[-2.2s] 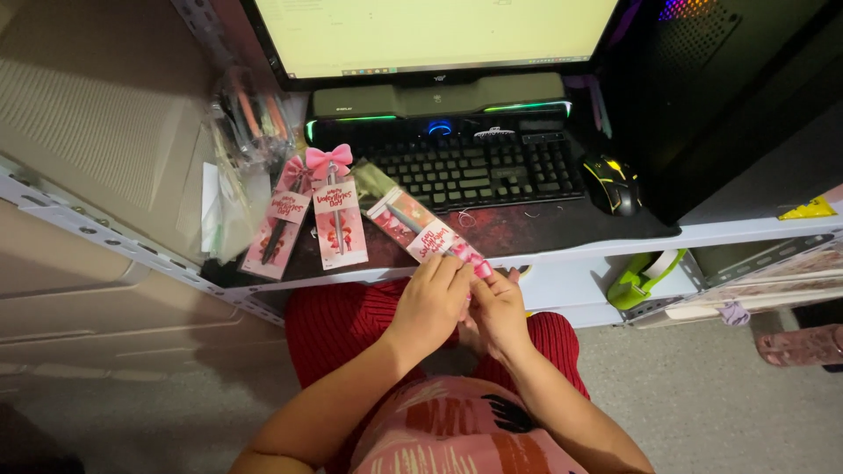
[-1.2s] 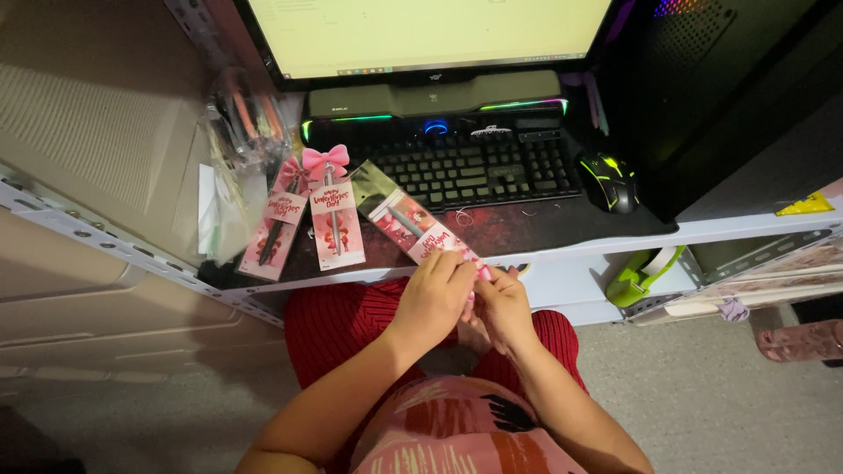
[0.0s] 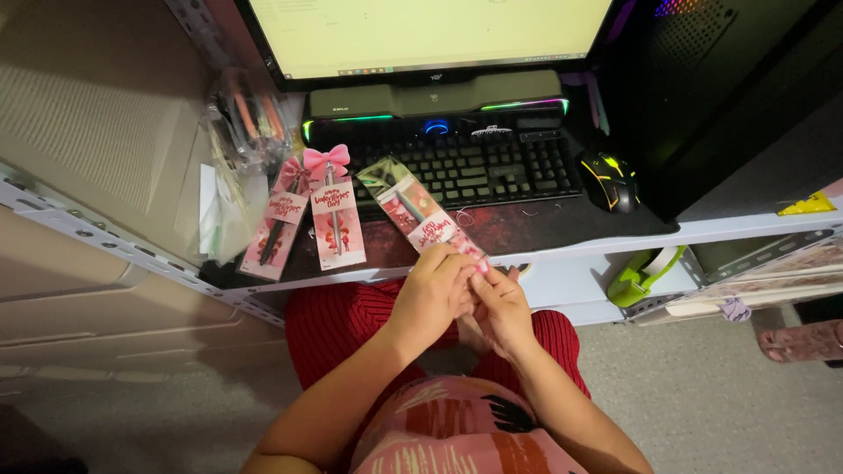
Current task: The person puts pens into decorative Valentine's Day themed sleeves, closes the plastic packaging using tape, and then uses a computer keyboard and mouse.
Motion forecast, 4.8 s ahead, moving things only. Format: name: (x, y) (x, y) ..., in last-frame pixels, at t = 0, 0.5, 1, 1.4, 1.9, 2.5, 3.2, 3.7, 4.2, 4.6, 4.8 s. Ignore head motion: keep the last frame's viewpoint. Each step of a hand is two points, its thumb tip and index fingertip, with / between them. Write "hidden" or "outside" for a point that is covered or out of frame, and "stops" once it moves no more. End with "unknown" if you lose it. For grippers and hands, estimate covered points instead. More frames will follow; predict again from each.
Valentine's pen card with glossy pink bow and grey pen: (432, 232) (440, 229) (436, 232) (434, 232) (436, 231) (440, 235) (436, 230) (466, 260) (494, 265) (488, 272) (490, 277)
clear plastic sleeve: (425, 221) (435, 220) (429, 222) (425, 220) (427, 217) (435, 228) (429, 220) (458, 263) (492, 279) (486, 281) (488, 285)
left hand: (475, 272)/(475, 266) (481, 275)/(475, 272) (482, 276)/(478, 264) (478, 282)/(483, 270) (486, 285)/(489, 276) (491, 282)/(492, 279) (492, 288)/(492, 283) (500, 230)/(508, 195) (489, 207)/(508, 175) (480, 200)/(495, 191) (479, 199)/(493, 197)
right hand: (470, 273)/(461, 267) (470, 275)/(470, 264) (477, 274)/(475, 280) (479, 273)/(479, 279) (478, 274)/(482, 278) (475, 281)/(478, 275) (473, 282)/(480, 281) (521, 211)/(521, 230) (532, 200)/(543, 180) (534, 198)/(542, 200) (533, 202)/(541, 205)

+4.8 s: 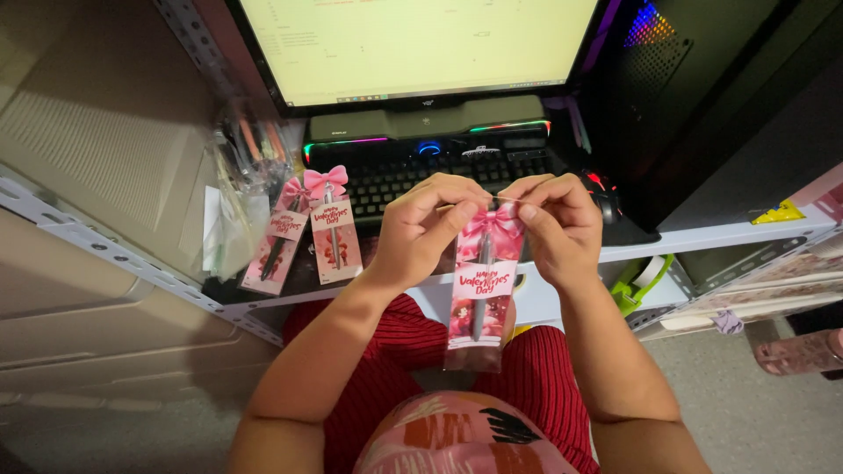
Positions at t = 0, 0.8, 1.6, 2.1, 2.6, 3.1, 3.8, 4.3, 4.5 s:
Valentine's pen card with glossy pink bow and grey pen: (483, 276) (484, 283) (490, 288) (490, 281) (495, 300) (507, 240) (496, 234) (452, 257) (445, 258)
clear plastic sleeve: (482, 284) (484, 289) (491, 294) (492, 286) (498, 300) (510, 234) (496, 230) (438, 263) (432, 259)
left hand: (472, 204)/(484, 202) (471, 208)/(485, 212) (473, 211)/(483, 219) (475, 203)/(486, 210) (477, 205)/(491, 212) (497, 254)/(498, 207) (475, 251)/(475, 282) (424, 261)/(419, 269) (416, 256)/(409, 263)
right hand: (522, 206)/(529, 209) (526, 212)/(530, 210) (528, 213)/(532, 213) (531, 205)/(534, 204) (529, 211)/(532, 211) (553, 162)/(553, 168) (537, 162)/(528, 161) (521, 214)/(508, 209) (513, 226)/(499, 222)

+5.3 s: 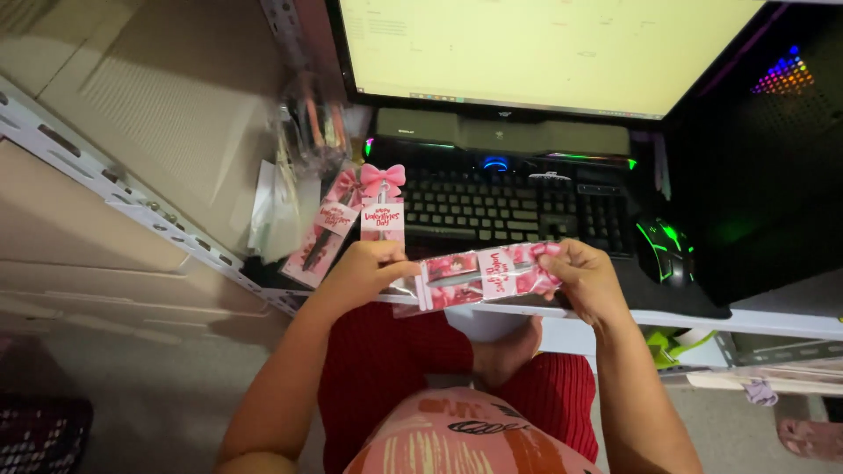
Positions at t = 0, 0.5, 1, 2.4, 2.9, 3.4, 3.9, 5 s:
Valentine's pen card with glossy pink bow and grey pen: (493, 274) (509, 264) (525, 259) (529, 256) (533, 259) (551, 262) (550, 256) (330, 230)
clear plastic sleeve: (469, 278) (438, 265) (319, 191) (288, 257) (288, 257) (288, 257) (288, 257) hidden
left hand: (423, 270)/(407, 276) (384, 246)/(372, 256) (254, 217)/(262, 205) (565, 371)/(540, 377) (558, 405)/(527, 397) (545, 269)/(554, 226) (554, 265)/(556, 239) (337, 214)/(296, 181)
right hand: (537, 259)/(543, 260) (558, 255)/(564, 260) (578, 254)/(582, 261) (585, 248)/(584, 250) (589, 250)/(587, 250) (598, 250)/(597, 241) (575, 244)/(577, 245) (644, 252)/(668, 225)

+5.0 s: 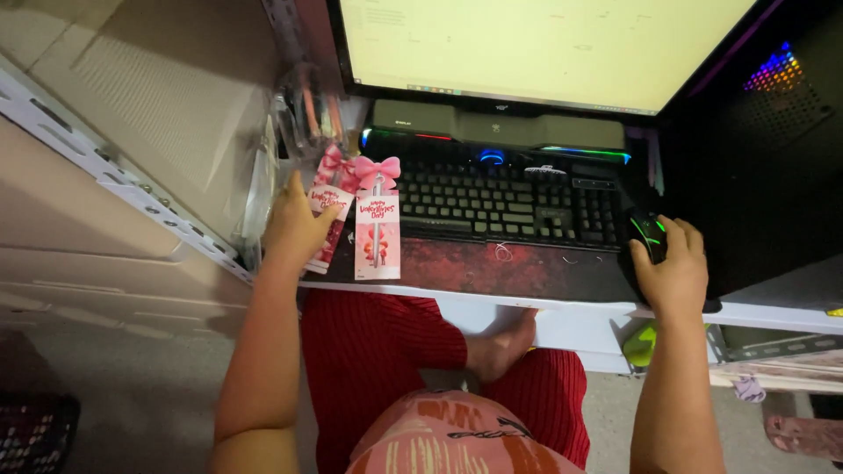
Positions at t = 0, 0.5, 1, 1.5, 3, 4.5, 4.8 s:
Valentine's pen card with light pink bow and silver pen: (377, 224) (379, 218) (300, 183) (287, 191) (283, 202) stops
left hand: (334, 203)/(292, 169) (402, 245)/(362, 195) (324, 200)/(294, 158) (319, 208)/(290, 172) (387, 234)/(360, 206) (383, 236)/(366, 212) (382, 236)/(366, 212)

